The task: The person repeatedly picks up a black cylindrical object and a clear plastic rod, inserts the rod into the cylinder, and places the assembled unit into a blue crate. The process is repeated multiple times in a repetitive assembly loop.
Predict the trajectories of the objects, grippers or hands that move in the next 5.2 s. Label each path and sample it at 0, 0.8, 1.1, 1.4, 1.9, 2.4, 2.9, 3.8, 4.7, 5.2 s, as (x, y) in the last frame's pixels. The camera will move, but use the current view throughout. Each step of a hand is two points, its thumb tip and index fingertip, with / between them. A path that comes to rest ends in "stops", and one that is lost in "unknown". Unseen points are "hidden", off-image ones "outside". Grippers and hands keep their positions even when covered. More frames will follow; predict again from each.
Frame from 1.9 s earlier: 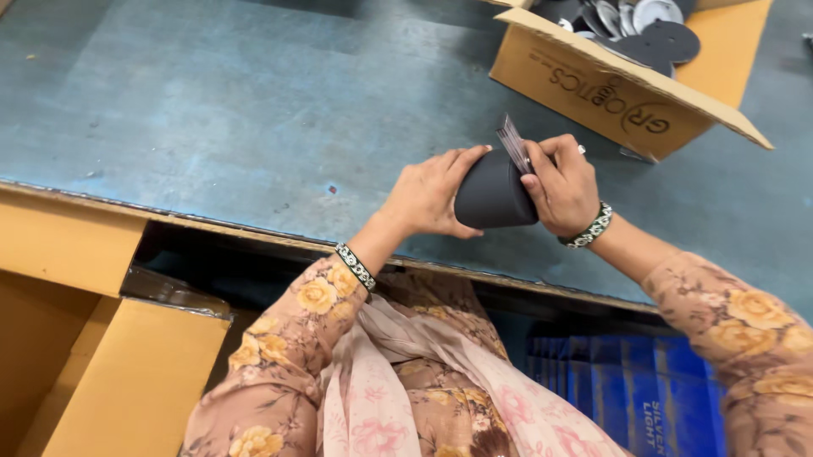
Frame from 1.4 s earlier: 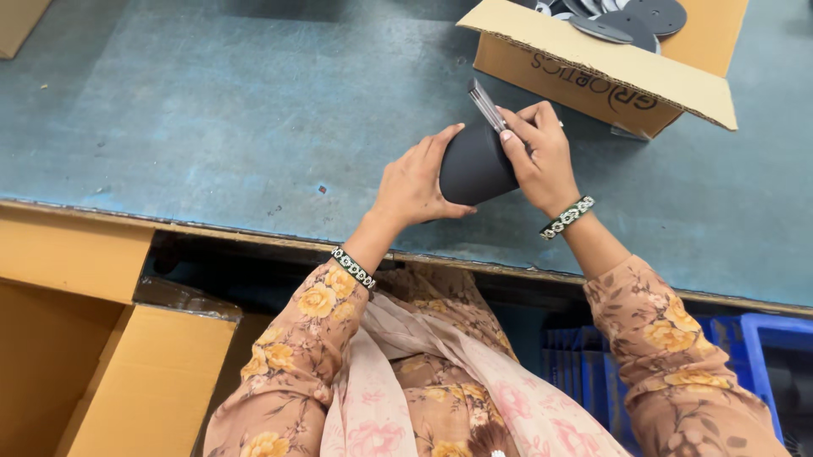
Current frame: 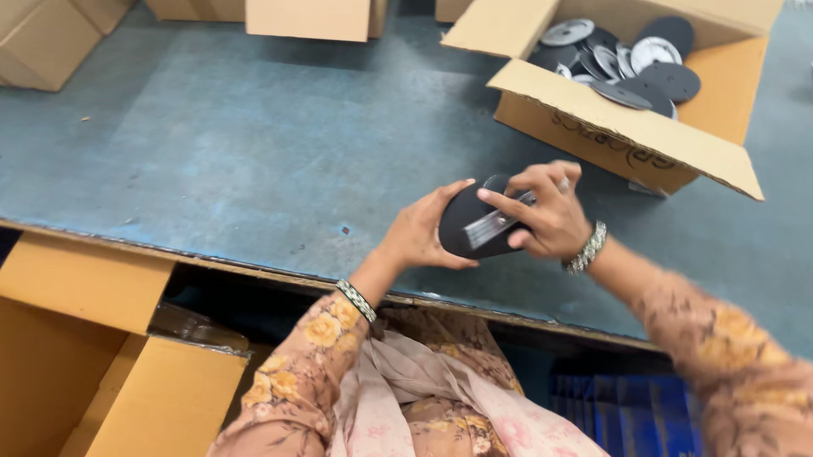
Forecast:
black cylindrical housing: (480, 221) (490, 235) (482, 238) (476, 228) (446, 216) (448, 230) (458, 231) (476, 224) (469, 230) (462, 226)
flat shiny ribbed strip: (506, 217) (521, 235) (508, 233) (493, 212) (445, 197) (437, 210) (471, 207) (530, 193) (490, 185) (488, 207)
dark round lid with holes: (506, 206) (511, 231) (503, 236) (495, 220) (450, 202) (458, 210) (471, 209) (490, 202) (482, 208) (475, 208)
left hand: (476, 262)/(470, 178) (489, 266)/(460, 208) (486, 267)/(454, 206) (477, 266)/(445, 199) (464, 259)/(411, 195) (463, 271)/(421, 200) (472, 274)/(432, 201) (488, 272)/(453, 197) (481, 272)/(443, 201) (477, 273)/(436, 201)
right hand: (505, 246)/(487, 193) (513, 262)/(525, 194) (514, 268)/(501, 192) (514, 244)/(492, 188) (483, 222)/(457, 191) (457, 208)/(429, 187) (493, 206)/(455, 199) (512, 200)/(511, 175) (523, 198)/(500, 175) (494, 186)/(486, 183)

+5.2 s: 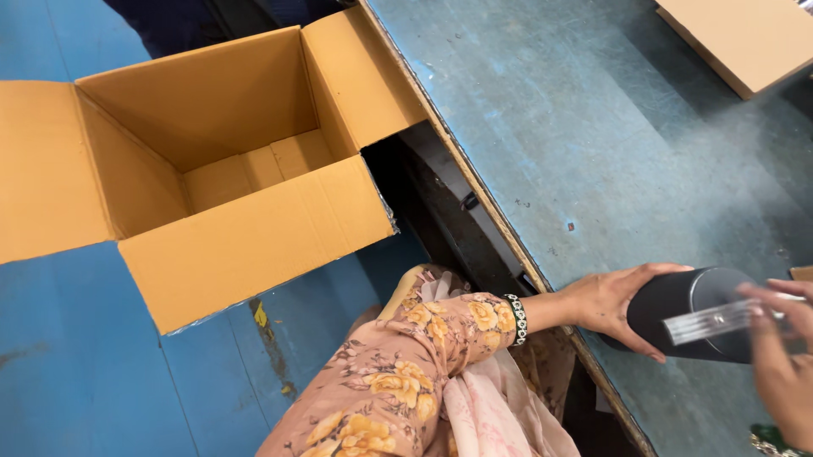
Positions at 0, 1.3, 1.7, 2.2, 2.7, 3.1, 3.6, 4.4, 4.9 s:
black cylindrical housing: (690, 314) (706, 293) (707, 298) (688, 293) (699, 301) (697, 295) (699, 299) (706, 304) (711, 302)
flat shiny ribbed strip: (724, 317) (760, 258) (741, 283) (753, 290) (755, 299) (752, 299) (752, 299) (751, 295) (768, 348)
dark round lid with holes: (728, 314) (732, 289) (752, 295) (739, 287) (745, 300) (738, 292) (744, 297) (753, 304) (754, 301)
left hand: (654, 364)/(686, 269) (675, 340)/(693, 239) (671, 344)/(690, 253) (670, 340)/(686, 249) (668, 350)/(695, 253) (664, 347)/(688, 250) (665, 349)/(694, 254) (669, 349)/(693, 257) (671, 352)/(700, 256)
right hand: (758, 307)/(752, 297) (753, 300)/(756, 243) (760, 310)/(737, 270) (698, 293)/(710, 264) (754, 290)/(713, 310) (719, 297)/(783, 282) (771, 316)/(745, 293) (762, 321)/(766, 276) (790, 349)/(807, 322)

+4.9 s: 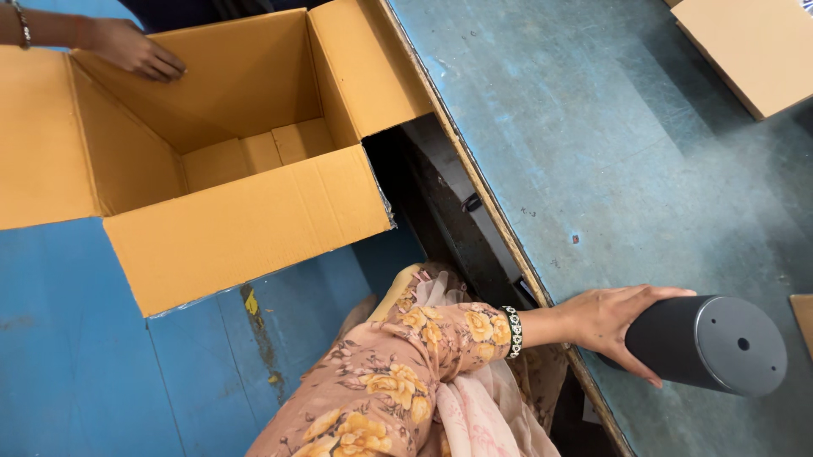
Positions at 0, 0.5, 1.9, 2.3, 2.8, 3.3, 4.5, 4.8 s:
black cylindrical housing: (699, 343) (707, 348) (697, 308) (695, 307) (692, 304) (697, 379) outside outside
flat shiny ribbed strip: (745, 383) (751, 419) hidden (771, 383) stops
dark round lid with holes: (742, 345) (753, 352) (777, 319) outside outside hidden hidden hidden
left hand: (654, 390)/(692, 295) (654, 385)/(692, 293) (655, 355)/(684, 253) (652, 348)/(679, 251) (656, 350)/(681, 257) (652, 392)/(767, 355) outside outside
right hand: (766, 383)/(785, 358) (731, 408)/(755, 398) (737, 329)/(789, 319) outside outside (761, 435)/(699, 381) outside outside

